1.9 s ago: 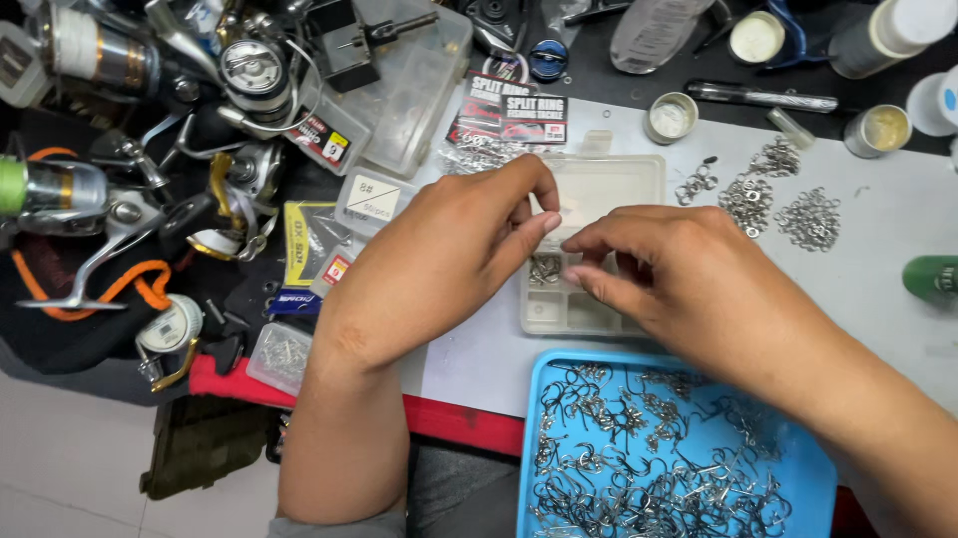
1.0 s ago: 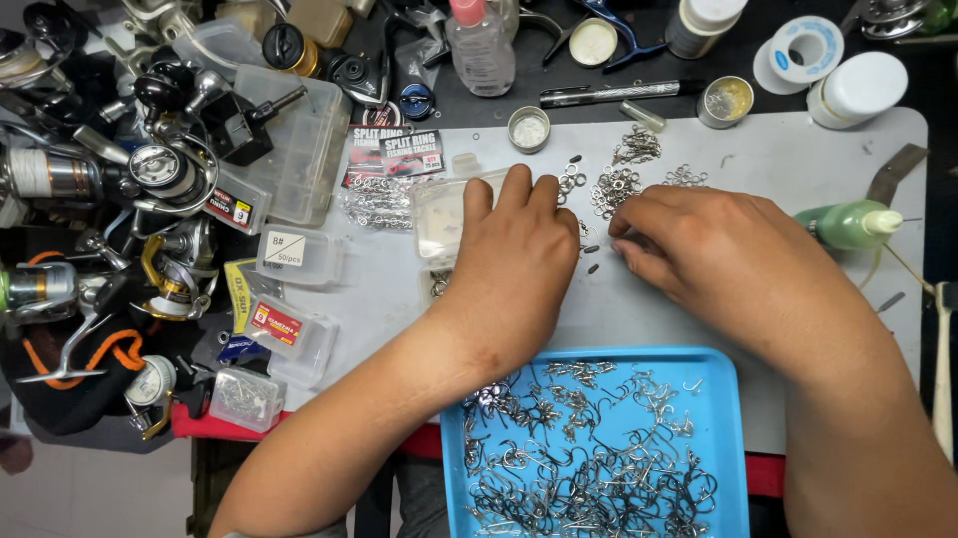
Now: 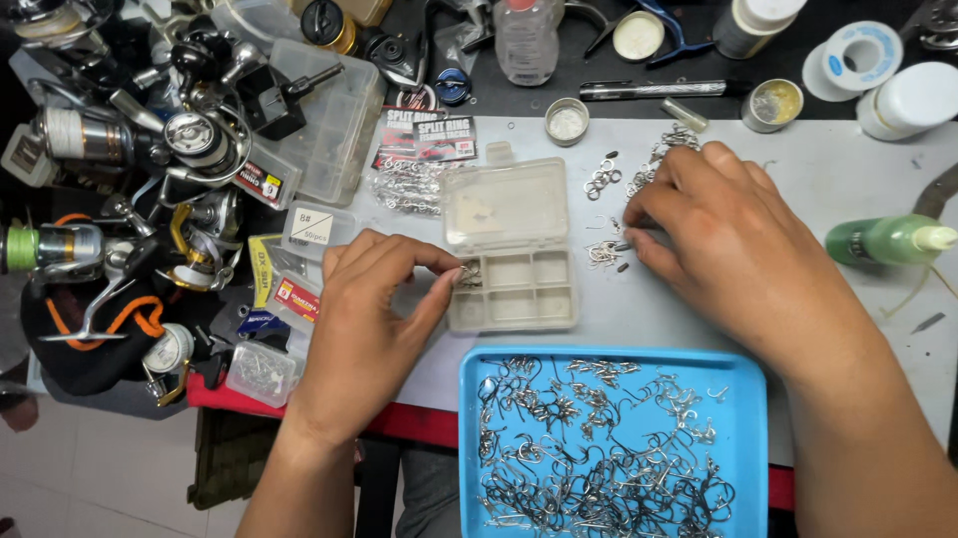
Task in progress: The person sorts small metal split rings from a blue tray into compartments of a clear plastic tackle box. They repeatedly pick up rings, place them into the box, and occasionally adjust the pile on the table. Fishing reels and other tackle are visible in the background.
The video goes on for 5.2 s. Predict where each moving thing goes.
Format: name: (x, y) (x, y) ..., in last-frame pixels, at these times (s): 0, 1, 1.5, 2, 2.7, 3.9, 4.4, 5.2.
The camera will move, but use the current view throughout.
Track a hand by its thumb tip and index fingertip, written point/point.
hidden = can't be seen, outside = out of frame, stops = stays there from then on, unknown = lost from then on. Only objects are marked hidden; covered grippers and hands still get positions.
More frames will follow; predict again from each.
silver fishing hook: hidden (596, 246) (614, 250) (462, 278) (470, 273) hidden hidden hidden
small bunch of silver hooks and swivels: (603, 254) (603, 254) (603, 254) hidden hidden (608, 257) (557, 262) (468, 271)
left hand: (463, 278)/(460, 272) (509, 197)/(507, 201) (403, 159)/(428, 185) (382, 157)/(385, 180) (391, 157)/(391, 180) (607, 276)/(596, 254) (584, 247)/(595, 243) (459, 266)/(452, 266)
right hand: (635, 242)/(646, 227) (609, 259)/(612, 225) (630, 261)/(616, 253) (477, 285)/(477, 280) (475, 280)/(474, 280) (679, 198)/(677, 187) (696, 184)/(709, 175) (682, 172)/(687, 179)

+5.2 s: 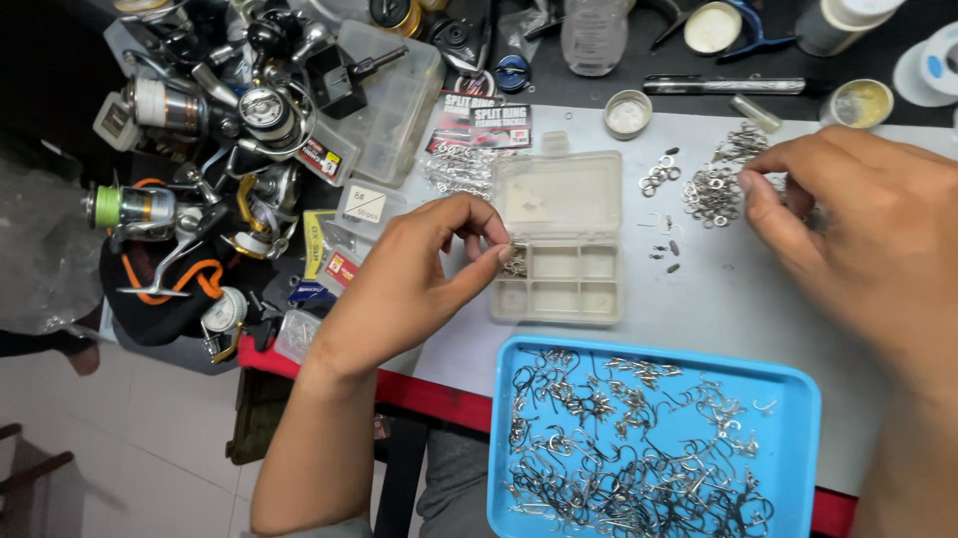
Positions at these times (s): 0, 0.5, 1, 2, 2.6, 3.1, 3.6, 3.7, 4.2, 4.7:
left hand: (506, 251)/(499, 250) (491, 259)/(491, 259) (500, 259)/(501, 260) (526, 261)/(529, 255) (675, 282)/(669, 271) (587, 275)/(575, 264) (488, 280)/(477, 277) (486, 284)/(471, 278) (493, 162)/(472, 167) (468, 131)/(458, 140)
right hand: (745, 172)/(750, 178) (738, 185)/(745, 182) (739, 186)/(744, 183) (700, 259)/(703, 253) (746, 273)/(754, 274) (777, 240)/(781, 245) (521, 280)/(515, 265) (528, 275)/(531, 262) (691, 160)/(681, 143) (690, 170)/(700, 162)

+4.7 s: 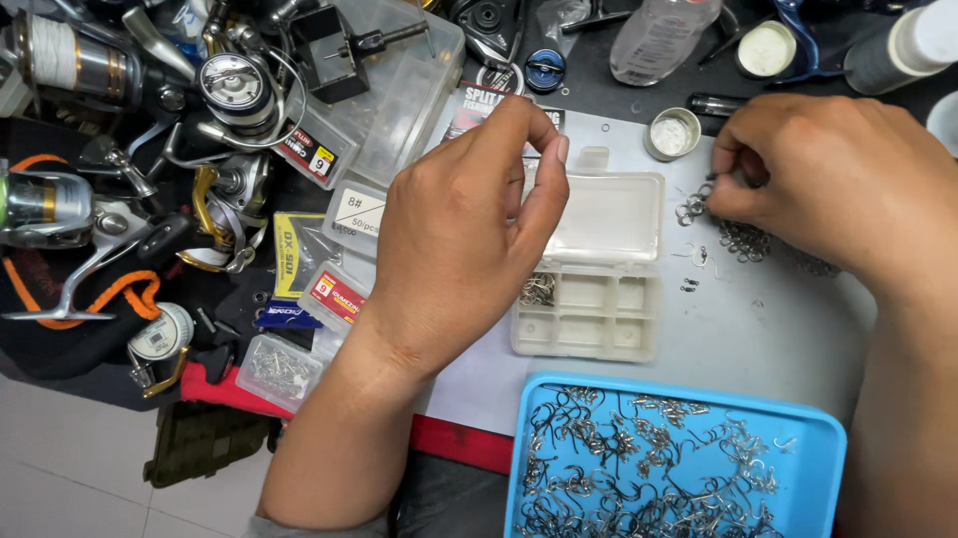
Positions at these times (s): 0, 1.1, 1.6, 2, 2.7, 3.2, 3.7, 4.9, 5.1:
left hand: (553, 153)/(539, 164) (615, 205)/(589, 210) (605, 181)/(583, 188) (565, 176)/(536, 189) (522, 172)/(502, 175) (518, 165)/(499, 166) (662, 260)/(647, 251) (721, 280)/(733, 281) (616, 318)/(620, 320)
right hand: (735, 199)/(744, 191) (730, 305)/(727, 285) (708, 306)/(716, 309) (686, 322)/(697, 315) (557, 308)/(564, 303) (548, 298)/(545, 294) (820, 236)/(810, 230) (819, 280)/(837, 278) (794, 284)/(806, 272)

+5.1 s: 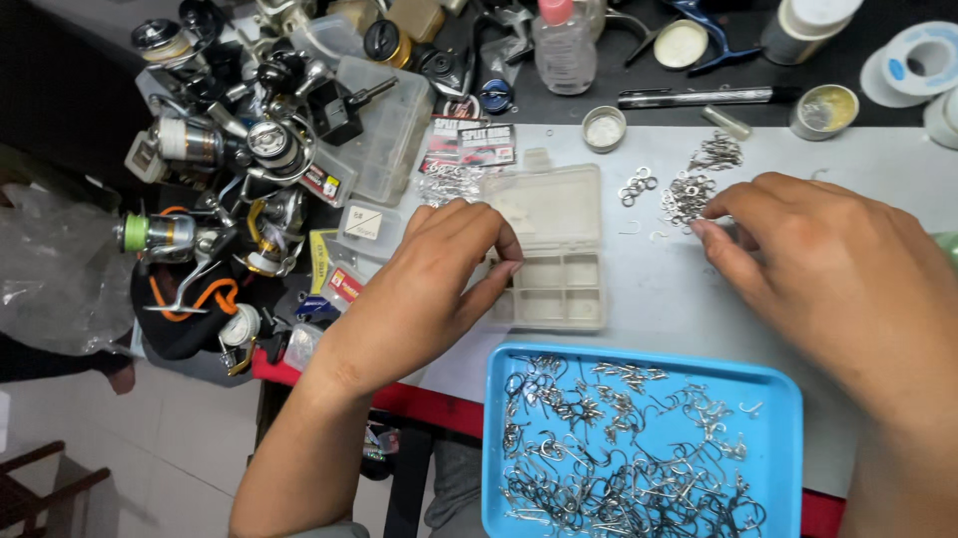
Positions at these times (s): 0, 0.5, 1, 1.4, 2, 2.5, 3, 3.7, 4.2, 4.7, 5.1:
left hand: (512, 270)/(509, 269) (495, 287)/(490, 279) (629, 235)/(631, 211) (606, 240)/(598, 233) (497, 287)/(499, 277) (649, 239)/(638, 229) (651, 241)/(636, 232) (604, 259)/(598, 252) (499, 272)/(490, 274) (650, 247)/(660, 256) (621, 251)/(629, 257)
right hand: (708, 239)/(728, 229) (705, 222)/(710, 217) (729, 203)/(749, 203) (719, 218)/(747, 215) (708, 209)/(714, 206) (733, 197)/(759, 210) (732, 198)/(752, 195) (728, 206)/(749, 206) (726, 195)/(738, 203) (745, 185)/(760, 190) (748, 188)/(766, 195)

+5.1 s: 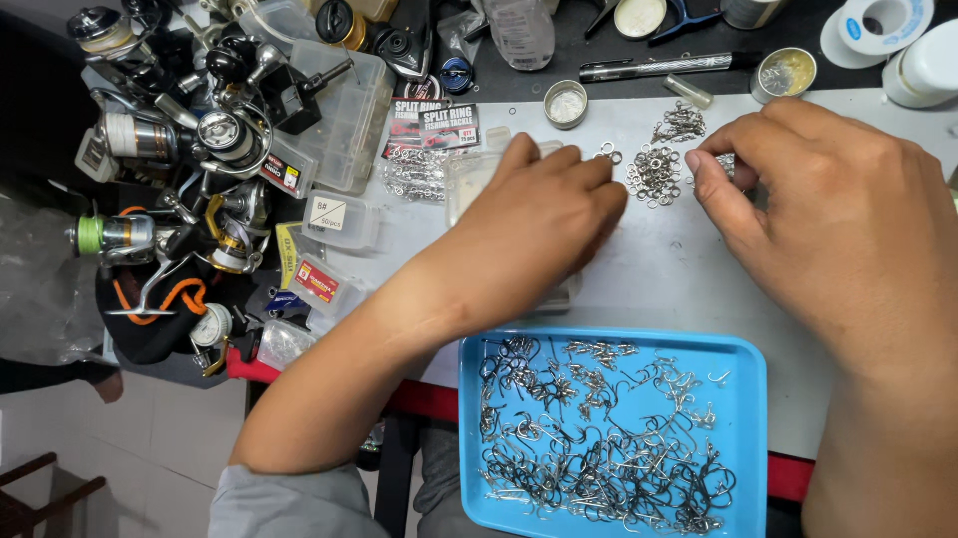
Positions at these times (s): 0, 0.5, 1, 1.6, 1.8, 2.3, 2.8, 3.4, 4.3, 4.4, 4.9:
clear plastic compartment tackle box: (509, 230) (509, 230) (526, 234) stops
split ring packet with black and red label: (446, 145) (446, 145) (446, 145) (428, 139) stops
left hand: (580, 229)/(589, 234) (442, 272)/(439, 269) (474, 276)/(469, 261) (502, 152)/(489, 151) (512, 130)/(506, 130) (504, 135)/(479, 144) (506, 168)/(482, 163) (506, 191)/(491, 172) (514, 183)/(503, 174) (518, 187)/(503, 177) (521, 192)/(508, 178)
right hand: (701, 157)/(719, 164) (695, 157)/(703, 161) (707, 155)/(718, 160) (633, 185)/(639, 162) (624, 160)/(635, 138) (608, 168)/(622, 151) (522, 242)/(536, 232) (607, 142)/(591, 134) (552, 229)/(549, 222) (595, 165)/(593, 147) (604, 169)/(600, 150)

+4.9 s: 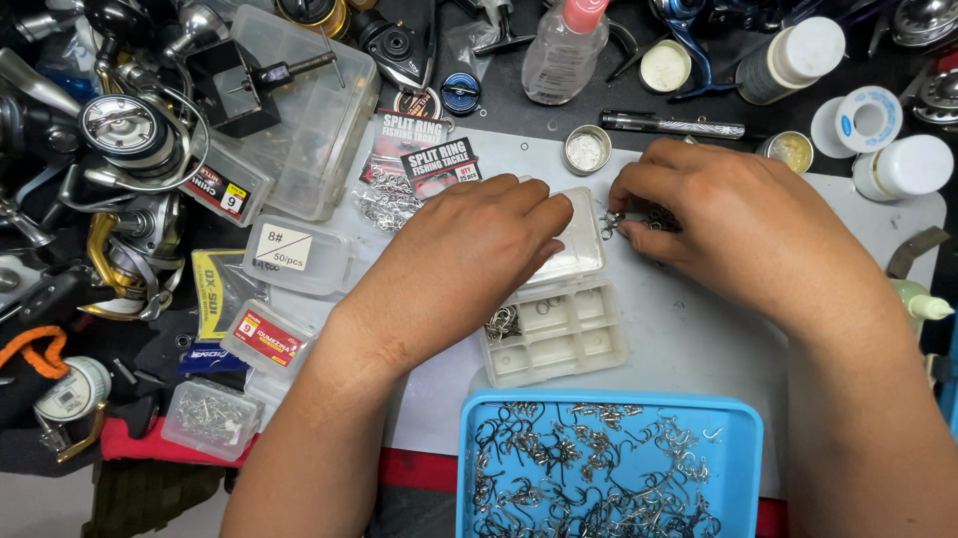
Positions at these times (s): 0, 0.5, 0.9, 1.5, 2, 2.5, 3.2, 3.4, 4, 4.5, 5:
left hand: (555, 252)/(544, 237) (547, 245)/(532, 230) (504, 250)/(523, 235) (480, 240)/(511, 220) (468, 240)/(499, 226) (472, 239)/(500, 220) (465, 242)/(499, 222) (470, 239)/(502, 217) (465, 240)/(499, 218) stops
right hand: (633, 231)/(625, 209) (651, 229)/(651, 217) (585, 311)/(577, 293) (623, 249)/(629, 235) (565, 319)/(572, 306) (612, 248)/(620, 229) (619, 242)/(617, 211) (615, 227)/(602, 200) (618, 238)/(620, 216) (594, 269)/(607, 261) (613, 241)/(615, 225)

